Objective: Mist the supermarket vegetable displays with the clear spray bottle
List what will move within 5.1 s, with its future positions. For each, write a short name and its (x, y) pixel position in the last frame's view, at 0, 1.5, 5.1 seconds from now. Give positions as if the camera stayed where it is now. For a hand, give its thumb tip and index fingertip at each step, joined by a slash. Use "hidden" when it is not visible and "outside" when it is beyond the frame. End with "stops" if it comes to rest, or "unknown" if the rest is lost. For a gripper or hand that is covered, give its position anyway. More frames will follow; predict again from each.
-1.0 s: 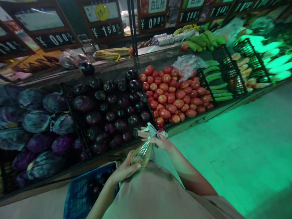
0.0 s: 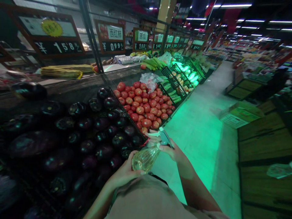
clear spray bottle: (147, 156) (167, 107) (143, 102)
left hand: (143, 172)/(141, 152) (168, 120)/(156, 114) (141, 109)/(147, 109)

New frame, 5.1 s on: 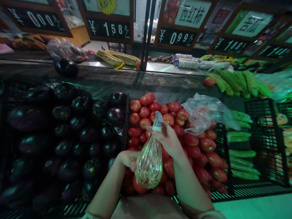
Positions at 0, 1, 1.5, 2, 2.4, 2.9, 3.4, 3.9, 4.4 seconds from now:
clear spray bottle: (150, 158) (159, 168) (160, 201) (160, 217) (160, 208) (163, 208) (167, 203) (189, 214) outside
left hand: (135, 168)/(153, 169) (145, 184)/(158, 178) outside/(159, 201) outside/(161, 207) outside/(158, 198) outside/(160, 205) outside/(160, 203) outside/(153, 202) outside/(155, 197)
right hand: (155, 132)/(156, 121) (162, 146)/(161, 132) (162, 179)/(162, 153) (159, 188)/(155, 166) (165, 186)/(159, 170) (169, 174)/(164, 176) (180, 172)/(168, 170) (204, 179)/(200, 185) (206, 183)/(200, 190)

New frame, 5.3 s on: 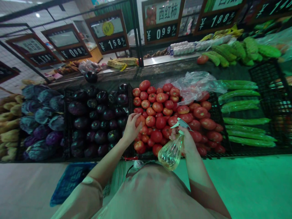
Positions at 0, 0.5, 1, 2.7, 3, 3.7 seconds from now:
clear spray bottle: (172, 150) (169, 153) (163, 157) (141, 185) (154, 180) (178, 179)
red tomato: (140, 121) (143, 115) stops
left hand: (142, 123)/(142, 114) (145, 117)/(144, 109) (145, 131)/(143, 121) unknown
right hand: (181, 129)/(177, 131) (177, 131)/(174, 126) (171, 134)/(167, 131) (147, 164)/(145, 158) (160, 162)/(157, 160) (185, 163)/(181, 158)

